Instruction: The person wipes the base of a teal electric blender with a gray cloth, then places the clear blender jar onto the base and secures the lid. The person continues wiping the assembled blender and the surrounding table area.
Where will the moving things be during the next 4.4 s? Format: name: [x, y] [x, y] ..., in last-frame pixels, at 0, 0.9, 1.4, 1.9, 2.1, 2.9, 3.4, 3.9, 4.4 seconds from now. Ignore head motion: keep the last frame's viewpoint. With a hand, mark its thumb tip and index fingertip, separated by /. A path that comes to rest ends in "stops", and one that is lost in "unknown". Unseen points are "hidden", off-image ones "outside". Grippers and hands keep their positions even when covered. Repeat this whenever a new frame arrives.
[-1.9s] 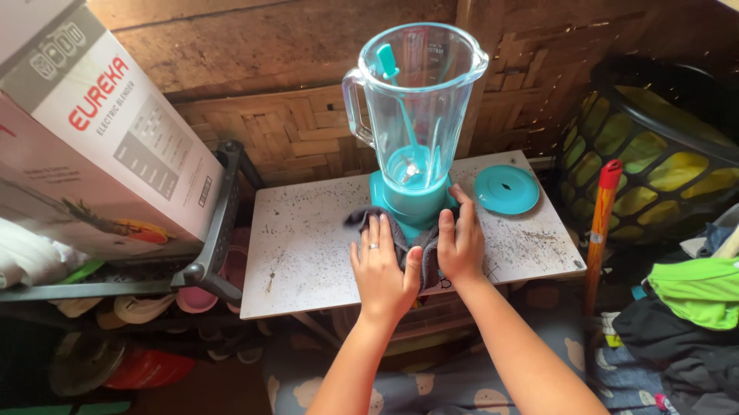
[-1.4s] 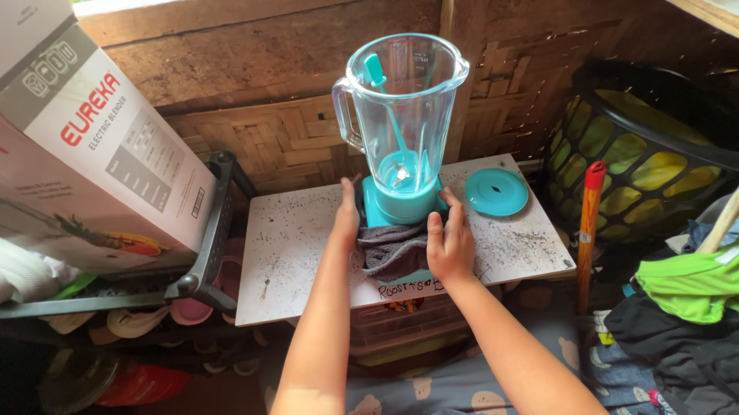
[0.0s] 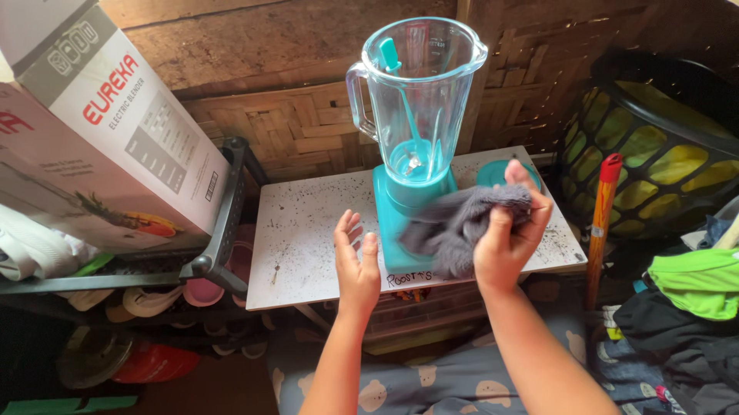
gray cloth: [460, 228] [478, 197] [484, 230] [481, 234] [467, 238] [473, 241] [486, 235] [473, 257] [484, 283]
left hand: [371, 236]/[352, 213] [397, 251]/[365, 221] [429, 278]/[367, 218] stops
right hand: [492, 206]/[508, 182] [492, 159]/[501, 146] [449, 236]/[445, 223] [416, 233]/[424, 227] [462, 215]/[465, 213] [459, 210]/[454, 201] [453, 227]/[451, 204] [455, 177]/[447, 177] [479, 238]/[476, 228]

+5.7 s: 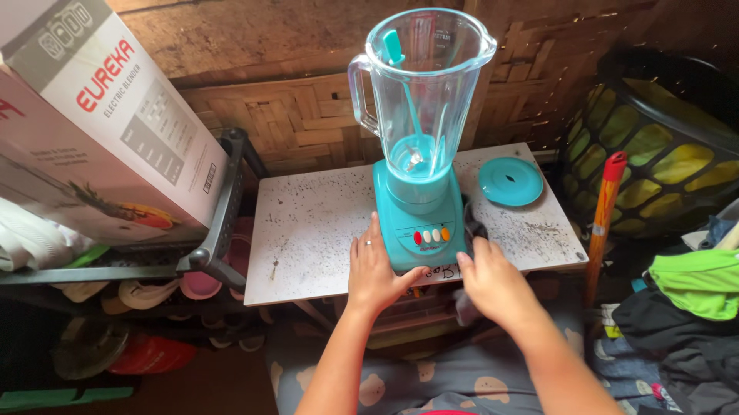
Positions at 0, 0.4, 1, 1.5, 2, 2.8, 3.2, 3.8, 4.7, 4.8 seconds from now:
gray cloth: [473, 259] [518, 246] [462, 215] [463, 221] [454, 242] [471, 226] [468, 225] [481, 206] [498, 215] [497, 213]
left hand: [428, 272]/[368, 214] [428, 271]/[370, 212] [428, 271]/[370, 213] [425, 270]/[369, 213] [401, 275]/[379, 223] [392, 262]/[380, 224] [412, 265]/[392, 226] [425, 262]/[417, 230] [504, 237]/[508, 209] [503, 234]/[506, 207]
right hand: [462, 256]/[475, 248] [619, 159]/[528, 165] [463, 158]/[452, 153] [430, 243]/[433, 243] [397, 269]/[393, 267] [446, 249]/[445, 238] [439, 240]/[446, 227] [502, 209]/[492, 191] [488, 182]/[497, 174] [488, 187]/[497, 177]

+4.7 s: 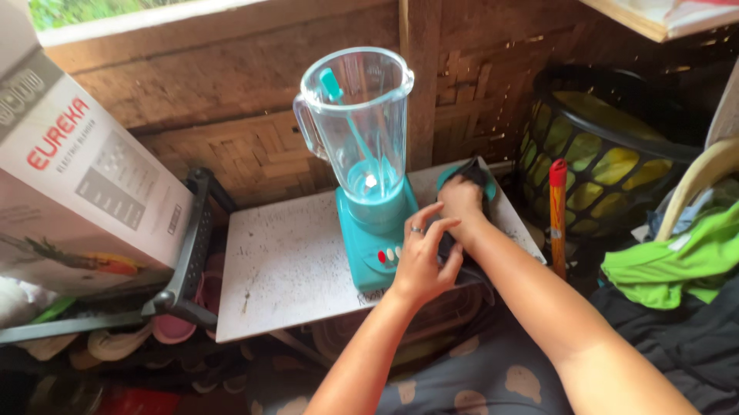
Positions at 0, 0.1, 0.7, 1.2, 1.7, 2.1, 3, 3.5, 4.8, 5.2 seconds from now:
gray cloth: [464, 225] [462, 223] [473, 266] [436, 213] [395, 221] [418, 225] [452, 231] [448, 259] [473, 192] [455, 264]
teal blender lid: [466, 183] [467, 182] [458, 216] [419, 243] [385, 259] [430, 273] [410, 241] [412, 243] [396, 189] [396, 190]
left hand: [457, 246]/[456, 219] [456, 243]/[454, 218] [457, 234]/[424, 191] [416, 230]/[418, 210] [405, 239]/[417, 221] [428, 255]/[421, 235] [356, 265]/[400, 235] [382, 242]/[370, 223] [443, 235]/[330, 171] [443, 231]/[338, 173]
right hand: [451, 194]/[459, 186] [450, 199]/[458, 189] [498, 223]/[489, 222] [444, 257]/[437, 234] [403, 276]/[391, 231] [460, 229]/[437, 227] [431, 250]/[445, 225] [472, 218]/[453, 216] [524, 141]/[503, 170] [436, 196]/[443, 185]

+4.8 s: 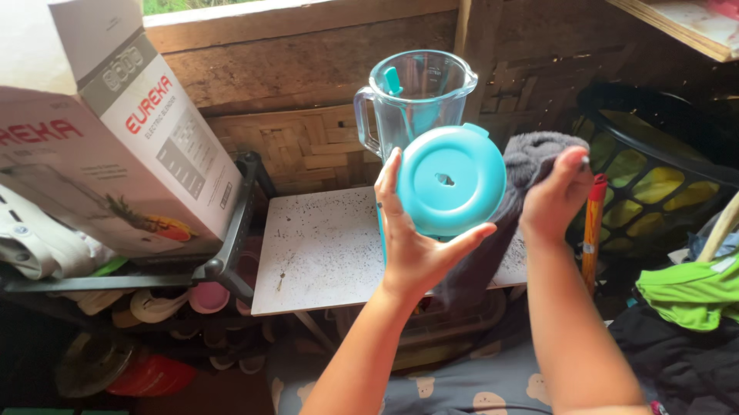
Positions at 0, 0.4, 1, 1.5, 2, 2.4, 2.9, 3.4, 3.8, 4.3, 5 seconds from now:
gray cloth: [514, 196] [485, 265] [480, 247] stops
teal blender lid: [448, 181] [449, 182] [461, 83] [423, 60] [417, 65] [417, 69] [413, 77] [416, 77] [418, 78] [418, 78] [414, 88]
left hand: [490, 229]/[390, 157] [489, 226]/[400, 158] [469, 156]/[413, 96] [441, 98]/[376, 49] [432, 102]/[372, 56] [413, 99]/[378, 71] [356, 45]/[372, 37] [369, 59]/[375, 36] [373, 62]/[380, 40] [376, 64]/[381, 43] [413, 2]/outside
right hand: [571, 151]/[544, 179] [474, 198]/[480, 189] [492, 39]/[483, 15] [422, 17]/[414, 27] [407, 25]/[400, 34] [398, 41]/[393, 38] [396, 50]/[394, 42] [398, 49]/[396, 41] [396, 54]/[395, 46] [405, 42]/[386, 48] [406, 44]/[391, 53]

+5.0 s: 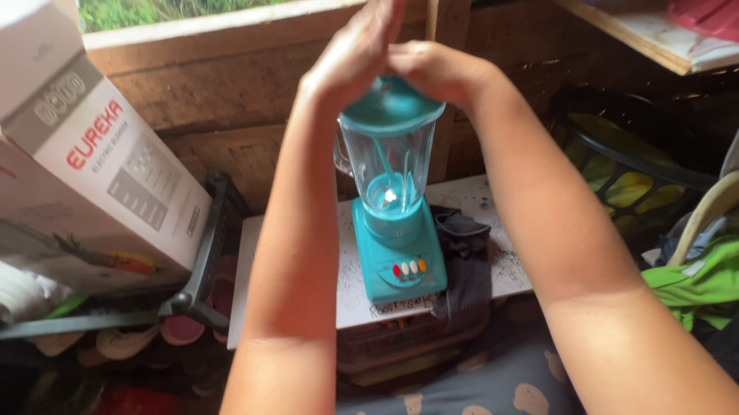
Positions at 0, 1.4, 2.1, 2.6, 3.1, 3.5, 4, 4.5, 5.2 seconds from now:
gray cloth: [464, 259] [464, 259] [464, 259] [464, 259] [464, 259] [464, 261] [465, 219] [431, 187] [391, 71]
left hand: [384, 13]/outside [396, 12]/[397, 78] [370, 10]/[380, 24] [392, 16]/[360, 44] [318, 108]/[363, 131] [351, 147]/[358, 145] [348, 167]/[353, 149] [351, 182]/[383, 169] [351, 188]/[379, 170]
right hand: [379, 57]/[365, 65] [380, 31]/[371, 48] [379, 39]/[381, 49] [378, 61]/[385, 66] [454, 25]/[426, 56] [459, 223]/[473, 210] [478, 195]/[491, 180] [397, 205]/[447, 163] [399, 90]/[405, 34]

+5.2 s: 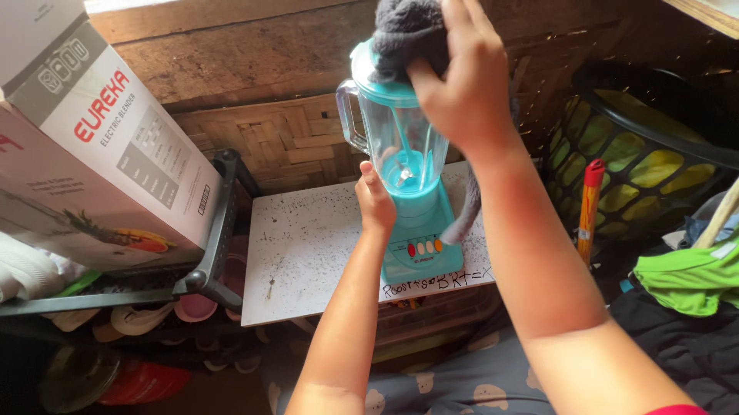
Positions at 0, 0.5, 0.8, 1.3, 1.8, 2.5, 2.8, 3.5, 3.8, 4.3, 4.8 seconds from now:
gray cloth: [413, 40] [443, 198] [454, 161] [494, 92] [469, 214] [395, 206] [406, 204] [428, 230] [426, 235] [446, 230] [440, 237]
left hand: [363, 167]/[391, 151] [368, 165]/[392, 153] [368, 167]/[390, 152] [369, 169]/[394, 155] [365, 166]/[389, 153] [372, 158]/[394, 151] [374, 161]/[397, 153] [364, 169]/[393, 155] [366, 172]/[380, 158] [419, 243]/[388, 216] [392, 264]/[385, 261]
right hand: [421, 61]/outside [409, 217]/[432, 187] [401, 192]/[435, 156] [458, 122]/[478, 98] [425, 222]/[448, 227] [424, 186]/[445, 163] [465, 149]/[452, 136] [457, 158]/[430, 163] [443, 190]/[442, 201] [436, 214]/[451, 218] [424, 246]/[438, 246]

